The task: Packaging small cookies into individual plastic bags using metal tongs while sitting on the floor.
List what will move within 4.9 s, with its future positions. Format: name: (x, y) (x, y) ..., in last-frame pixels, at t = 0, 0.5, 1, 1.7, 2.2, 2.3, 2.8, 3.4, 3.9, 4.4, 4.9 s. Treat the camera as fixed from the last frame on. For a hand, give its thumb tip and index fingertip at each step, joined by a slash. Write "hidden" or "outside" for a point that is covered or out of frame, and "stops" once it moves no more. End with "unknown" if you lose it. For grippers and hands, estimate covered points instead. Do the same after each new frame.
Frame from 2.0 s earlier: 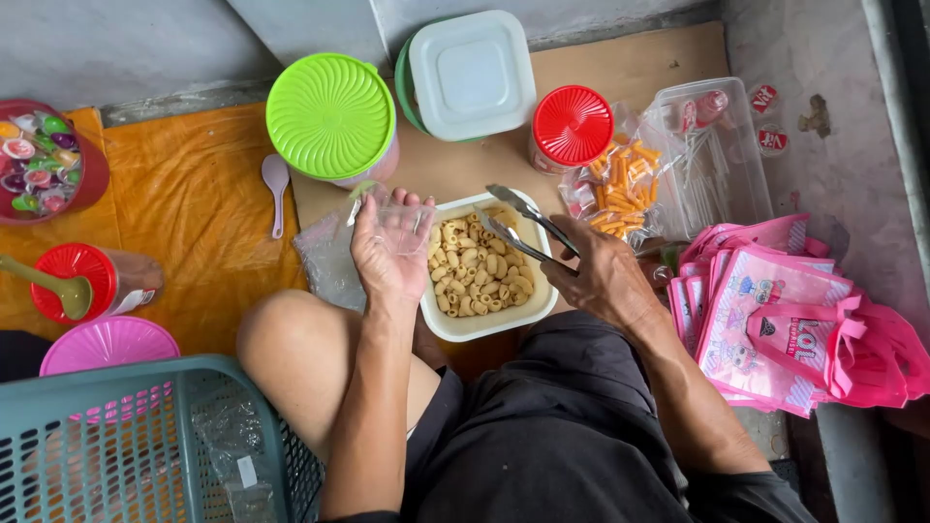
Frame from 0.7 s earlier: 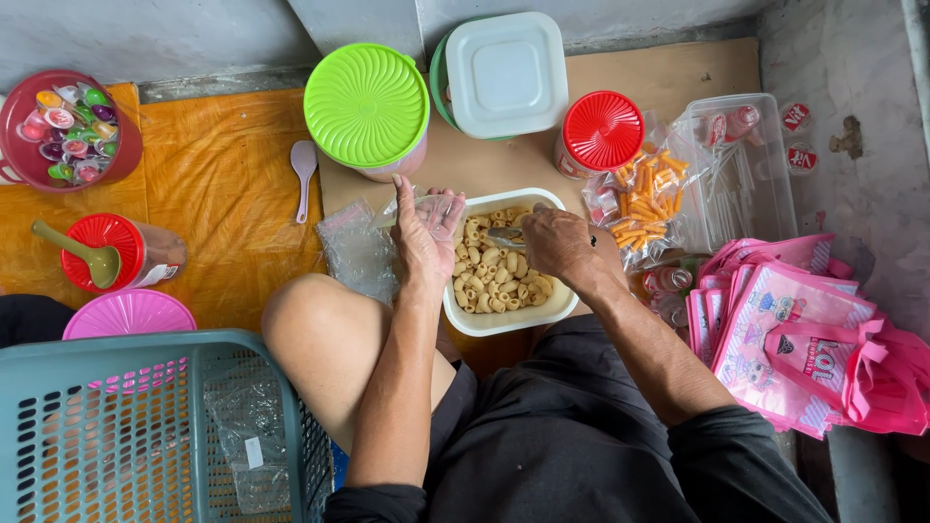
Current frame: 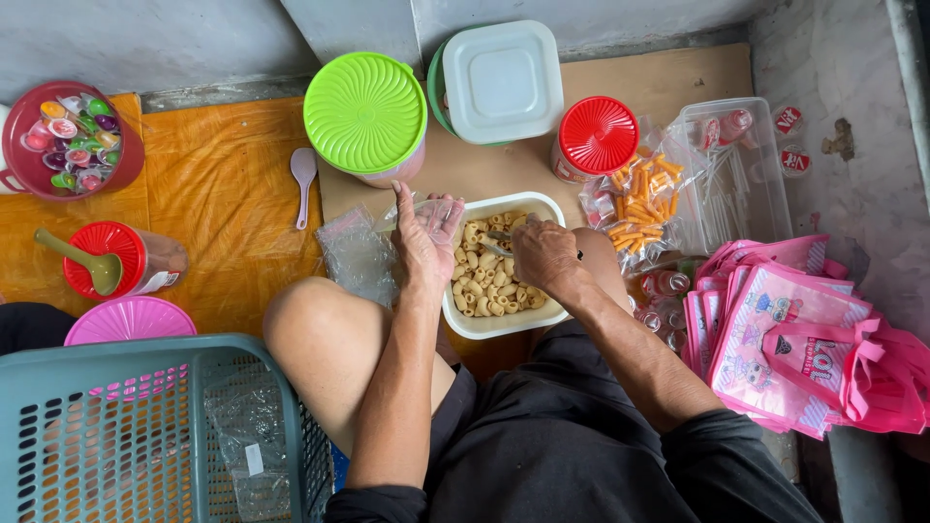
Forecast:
metal tongs: (506, 244) (551, 248) (529, 239) (507, 250) (533, 253) (550, 250) (499, 234) (508, 229) (515, 253) (500, 253) (539, 261)
small clear plastic cookie bag: (429, 219) (432, 219) (428, 221) (431, 219) (430, 219) (433, 218) (454, 213) (455, 200) (415, 200) (408, 204) (419, 202)
left hand: (397, 180)/(412, 188) (391, 181)/(424, 193) (393, 188)/(419, 197) (396, 184)/(411, 189) (389, 183)/(413, 191) (389, 184)/(419, 192) (442, 192)/(454, 186) (453, 195)/(464, 191) (428, 187)/(431, 180) (418, 185)/(421, 183) (432, 185)/(435, 184)
right hand: (524, 255)/(532, 251) (584, 285)/(572, 240) (565, 280)/(556, 241) (530, 243)/(526, 242) (583, 272)/(567, 260) (594, 281)/(577, 249) (532, 267)/(517, 219) (536, 258)/(528, 217) (533, 283)/(536, 260) (515, 278)/(519, 263) (564, 295)/(555, 255)

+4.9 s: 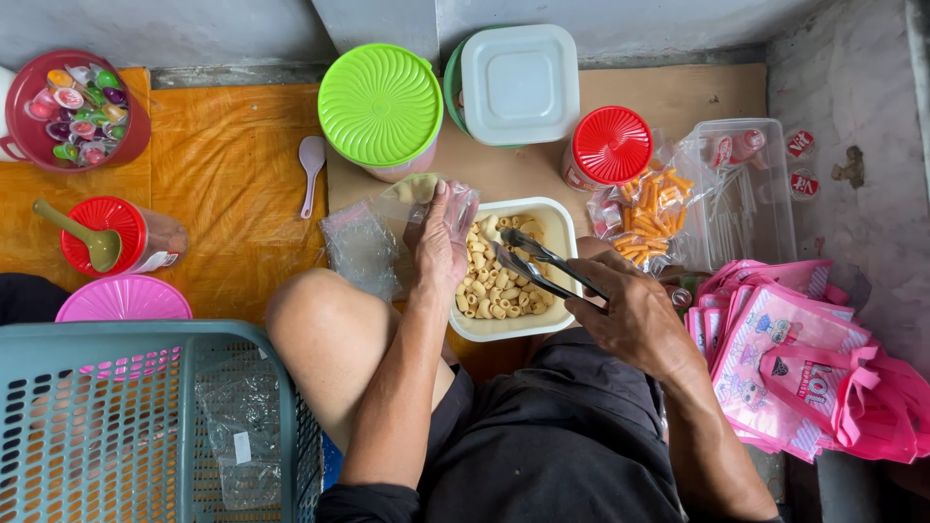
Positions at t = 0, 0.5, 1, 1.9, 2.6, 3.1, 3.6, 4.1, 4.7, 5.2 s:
metal tongs: (549, 269) (523, 256) (519, 252) (533, 245) (540, 258) (550, 261) (519, 276) (512, 268) (527, 252) (502, 263)
small clear plastic cookie bag: (430, 200) (462, 204) (452, 204) (458, 208) (457, 207) (447, 220) (431, 219) (432, 218) (454, 224) (434, 220)
left hand: (444, 184)/(446, 183) (463, 196)/(472, 194) (435, 196)/(457, 187) (467, 203)/(475, 193) (424, 194)/(444, 183) (420, 191)/(432, 185) (403, 187)/(416, 189) (400, 183)/(413, 186) (412, 187)/(441, 198) (382, 185)/(408, 191)
right hand: (573, 305)/(565, 263) (538, 286)/(533, 240) (531, 287)/(533, 244) (528, 282)/(544, 248) (559, 297)/(554, 270) (559, 306)/(565, 270) (534, 303)/(537, 279) (523, 286)/(527, 276) (565, 294)/(557, 249) (513, 287)/(521, 266)

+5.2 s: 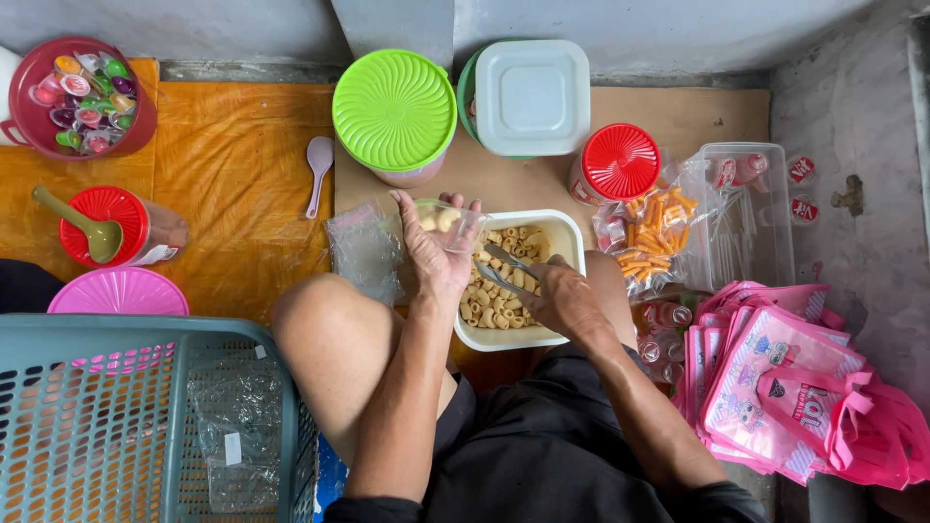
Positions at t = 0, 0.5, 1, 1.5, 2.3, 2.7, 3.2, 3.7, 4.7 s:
metal tongs: (509, 272) (495, 270) (517, 280) (525, 289) (588, 263) (502, 264) (504, 263) (575, 274) (621, 291)
small clear plastic cookie bag: (446, 225) (443, 221) (448, 218) (442, 220) (443, 215) (442, 217) (441, 215) (456, 217) (502, 237)
left hand: (398, 188)/(421, 195) (396, 187)/(421, 194) (403, 186)/(424, 193) (399, 184)/(421, 192) (392, 190)/(428, 178) (386, 193)/(430, 181) (385, 190)/(425, 182) (405, 192)/(446, 178) (494, 223)/(503, 181)
right hand: (519, 296)/(527, 276) (502, 293)/(510, 280) (525, 307)/(531, 280) (535, 318)/(543, 291) (595, 304)/(609, 268) (507, 283)/(521, 273) (509, 282)/(518, 267) (599, 313)/(595, 250) (621, 328)/(636, 294)

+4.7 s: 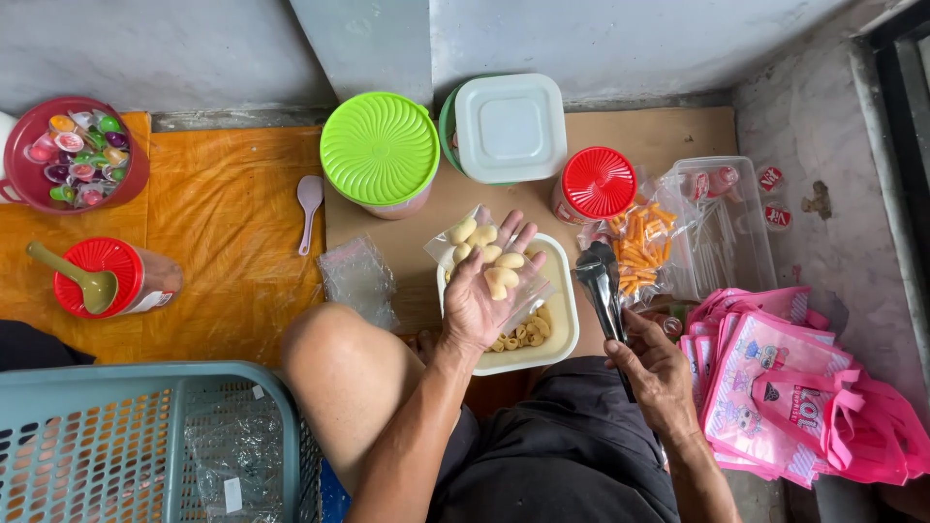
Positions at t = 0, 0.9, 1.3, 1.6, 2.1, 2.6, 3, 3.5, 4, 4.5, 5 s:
metal tongs: (607, 308) (595, 313) (590, 313) (593, 315) (601, 332) (525, 316) (501, 288) (525, 283) (521, 285) (507, 312) (528, 335)
small clear plastic cookie bag: (488, 264) (491, 272) (488, 266) (490, 266) (470, 260) (438, 257) (440, 251) (434, 252) (448, 255) (455, 255) (505, 251)
left hand: (479, 253)/(486, 212) (448, 244)/(492, 207) (501, 270)/(490, 208) (491, 262)/(489, 209) (426, 236)/(456, 223) (390, 233)/(428, 221) (391, 222)/(423, 221) (384, 222)/(417, 222) (398, 225)/(432, 227) (409, 223)/(439, 221) (449, 230)/(467, 205)
right hand: (610, 344)/(622, 310) (602, 358)/(612, 321) (593, 357)/(605, 322) (597, 359)/(608, 324) (607, 368)/(621, 325) (540, 337)/(538, 320) (525, 298)/(525, 299) (572, 315)/(563, 293) (566, 317)/(550, 284) (497, 352)/(522, 294) (540, 271)/(538, 277)

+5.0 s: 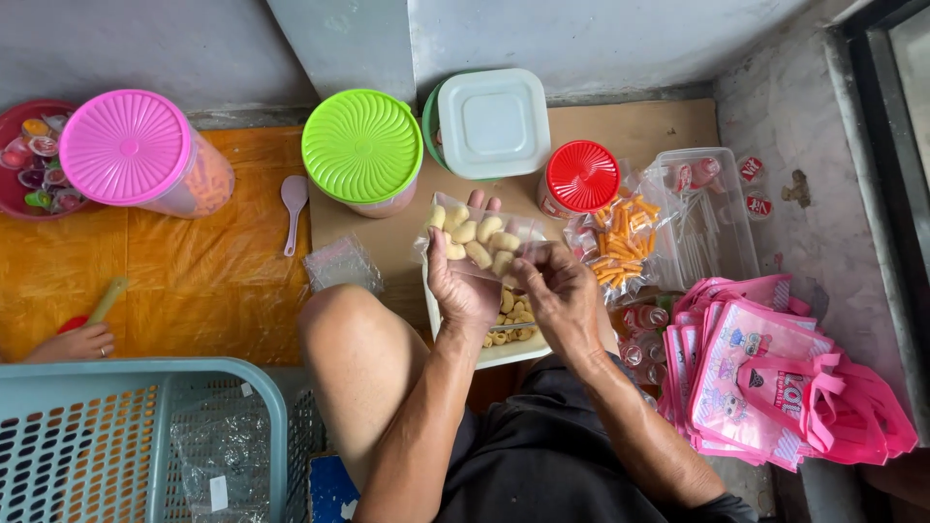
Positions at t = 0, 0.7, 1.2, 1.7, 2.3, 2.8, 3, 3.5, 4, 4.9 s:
small clear plastic cookie bag: (485, 243) (547, 297) (552, 311) stops
left hand: (428, 223)/(447, 198) (552, 280)/(534, 234) (570, 304)/(550, 248) (569, 303)/(556, 261) (570, 300)/(556, 262) (563, 298)/(548, 262) (552, 290)/(540, 256) (559, 306)/(553, 270) (556, 303)/(549, 276) (568, 302)/(551, 263)
right hand: (520, 262)/(519, 268) (592, 285)/(600, 268) (585, 296)/(597, 284) (573, 298)/(586, 284) (574, 298)/(588, 288) (571, 295)/(586, 285) (575, 293)/(590, 285) (565, 308)/(576, 297) (565, 311)/(575, 298) (581, 311)/(592, 298)

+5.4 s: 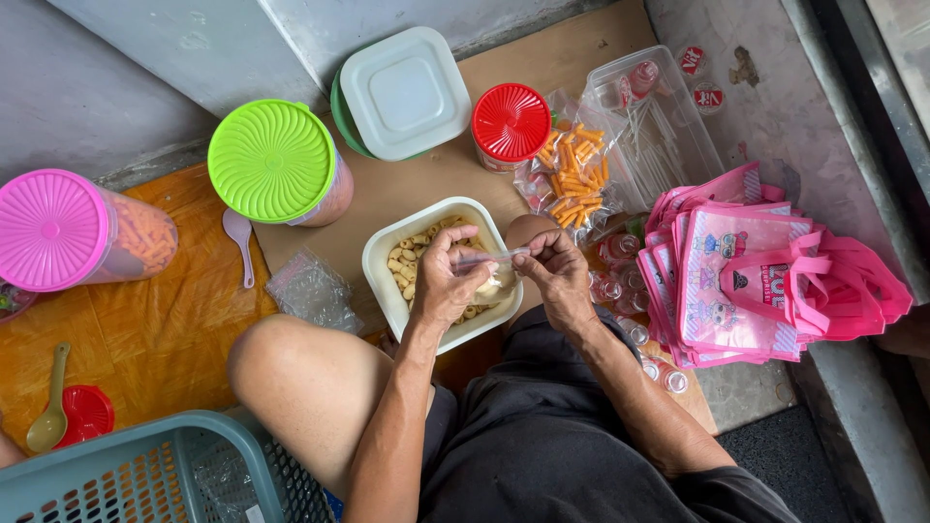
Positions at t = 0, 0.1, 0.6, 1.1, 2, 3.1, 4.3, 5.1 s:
small clear plastic cookie bag: (491, 279) (493, 279) (491, 279) (516, 261) (512, 286) (504, 280) (557, 198) (531, 178)
left hand: (494, 265)/(476, 232) (504, 269)/(483, 228) (501, 264)/(481, 239) (461, 242)/(440, 235) (505, 255)/(502, 255) (517, 246)/(500, 227) (424, 216)/(430, 210) (157, 314)/(147, 283)
right hand: (515, 257)/(530, 249) (515, 258)/(532, 250) (512, 261)/(528, 253) (556, 235)/(568, 233) (521, 265)/(533, 252) (526, 245)/(526, 258) (587, 196)/(590, 197) (530, 244)/(543, 228)

